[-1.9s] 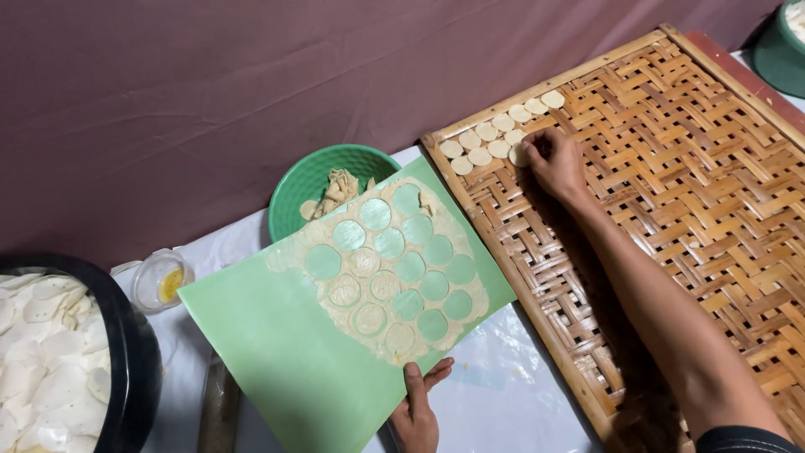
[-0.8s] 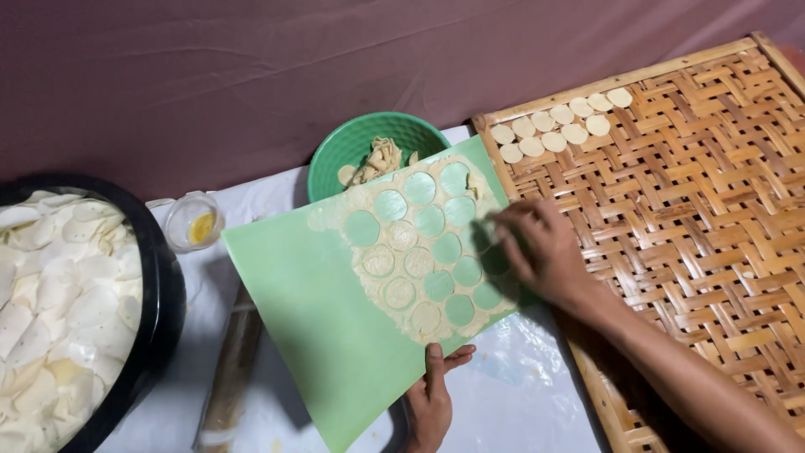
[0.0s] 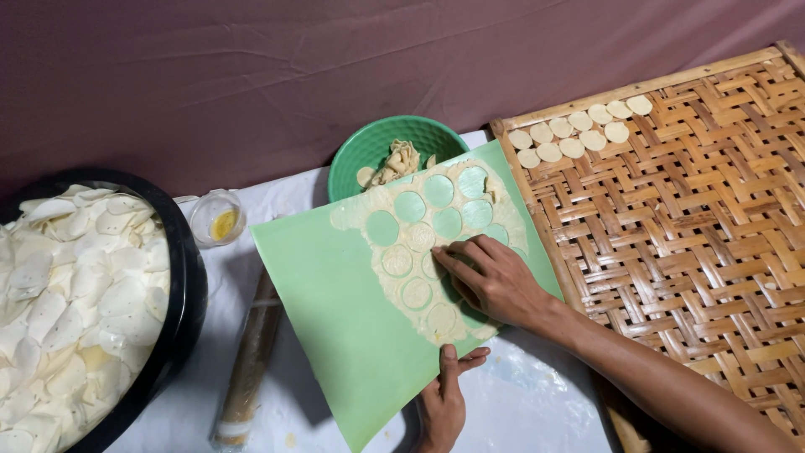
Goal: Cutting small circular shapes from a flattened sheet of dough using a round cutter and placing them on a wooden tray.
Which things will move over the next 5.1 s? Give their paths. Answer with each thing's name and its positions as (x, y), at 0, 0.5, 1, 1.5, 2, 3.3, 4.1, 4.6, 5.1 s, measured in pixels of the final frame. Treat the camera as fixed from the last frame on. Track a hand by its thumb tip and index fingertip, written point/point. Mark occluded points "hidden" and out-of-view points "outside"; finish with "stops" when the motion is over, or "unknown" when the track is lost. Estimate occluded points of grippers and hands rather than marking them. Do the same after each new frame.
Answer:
small dough disc: (433, 266) (433, 263) (474, 234) (631, 134) (633, 123) stops
small dough disc: (416, 293) (415, 291) (412, 290) (412, 293) (412, 292) (416, 293) (530, 215) (644, 141) (658, 120)
left hand: (453, 351)/(466, 336) (451, 349)/(470, 344) (449, 345)/(465, 334) (445, 350)/(457, 332) (446, 349)/(454, 329) (456, 352)/(458, 330) (447, 349)/(459, 331) (441, 350)/(443, 325) (437, 353)/(434, 326)
right hand: (453, 275)/(435, 249) (442, 263)/(445, 254) (491, 228)/(483, 217) (647, 129)/(644, 123) (649, 113)/(646, 119) (423, 295)/(421, 273) (547, 212)/(543, 206) (656, 139)/(649, 141) (677, 115)/(674, 120)

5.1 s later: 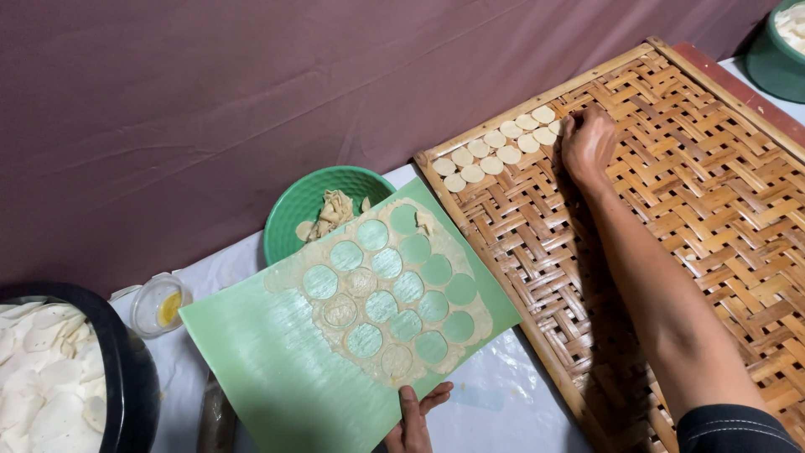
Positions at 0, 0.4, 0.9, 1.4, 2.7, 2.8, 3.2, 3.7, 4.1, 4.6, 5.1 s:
green plastic sheet: (346, 321) (354, 321) (358, 322) (358, 320) (353, 322) (353, 323) (351, 320) (351, 319) (356, 317) (359, 319) (363, 319)
small dough disc: (396, 360) (404, 355) (399, 359) (399, 356) (457, 230) (467, 210) (458, 193) (459, 191) (454, 199) stops
left hand: (406, 393)/(400, 365) (418, 388)/(433, 371) (425, 392)/(421, 370) (425, 391)/(424, 369) (420, 388)/(425, 362) (419, 387)/(428, 364) (416, 385)/(427, 365) (418, 385)/(424, 361) (421, 384)/(430, 364) (423, 386)/(429, 367) (424, 386)/(434, 373)
right hand: (572, 119)/(572, 124) (537, 136)/(552, 119) (419, 381)/(388, 338) (419, 363)/(392, 338) (468, 223)/(465, 217) (473, 201)/(474, 201) (463, 185)/(464, 184) (464, 186)/(467, 181) (430, 252)/(416, 234) (350, 310)/(344, 293) (347, 309)/(343, 284)

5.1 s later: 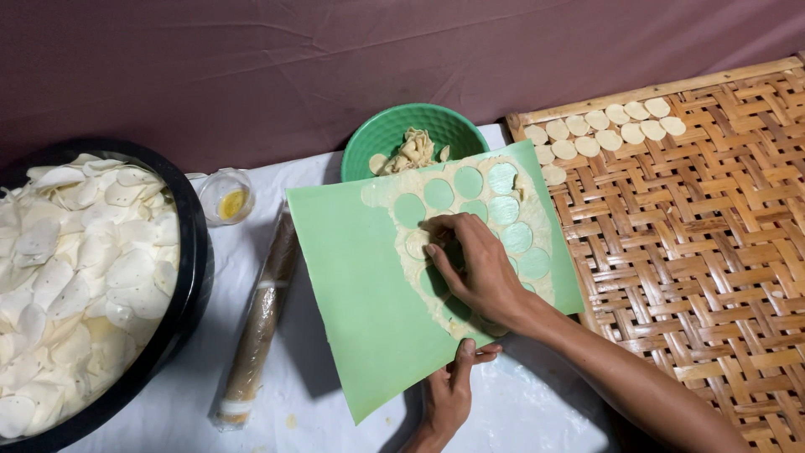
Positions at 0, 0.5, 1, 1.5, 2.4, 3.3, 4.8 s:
small dough disc: (418, 244) (419, 245) (556, 191) (573, 168) (582, 166) stops
small dough disc: (444, 221) (446, 222) (449, 224) (447, 223) (450, 222) (454, 225) (541, 205)
right hand: (428, 249)/(430, 225) (426, 243)/(428, 239) (565, 189)/(568, 180) (583, 161)/(581, 169) (476, 235)/(467, 213) (454, 225)/(461, 216) (557, 217)/(565, 181)

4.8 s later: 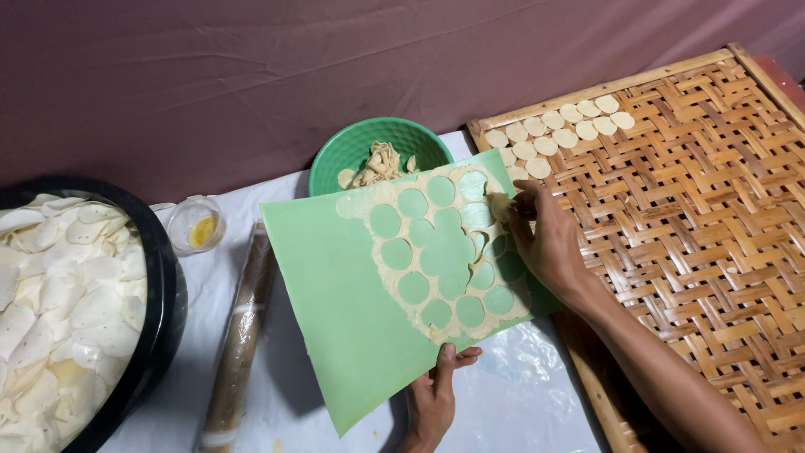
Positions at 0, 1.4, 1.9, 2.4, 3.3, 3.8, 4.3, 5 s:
green plastic sheet: (402, 277) (403, 275) (403, 328) (403, 370) (395, 334) (405, 331) stops
flattened dough sheet with holes: (447, 249) (446, 249) (443, 297) (441, 337) (429, 305) (438, 301) (429, 289) (432, 284)
small dough disc: (501, 206) (556, 162) stops
small round cutter: hidden hidden hidden hidden (506, 342) (510, 339) (397, 355) (467, 342)
right hand: (517, 216)/(520, 181) (564, 155)/(567, 159) (537, 194)/(541, 189) (490, 236)/(483, 201) (501, 356)/(526, 331) (500, 348)/(522, 325) (391, 366)/(398, 328) (463, 343)/(486, 327)

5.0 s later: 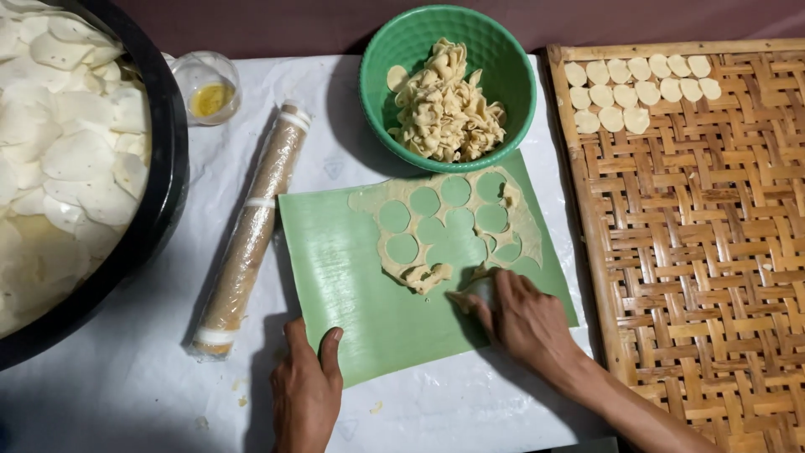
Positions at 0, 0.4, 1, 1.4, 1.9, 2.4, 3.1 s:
green plastic sheet: (421, 267) (414, 269) (415, 269) (422, 271) (436, 286) (442, 289) (446, 281)
flattened dough sheet with holes: (453, 224) (442, 223) (438, 219) (439, 219) (448, 237) (453, 243) (440, 273)
small round cutter: (482, 291) (498, 247) (501, 230) (501, 242) (513, 230) (538, 194) (413, 201)
right hand: (480, 291)/(503, 280) (490, 254)/(514, 246) (499, 231)/(527, 226) (502, 241)/(523, 234) (512, 232)/(536, 226) (521, 191)/(552, 197) (400, 202)/(432, 198)

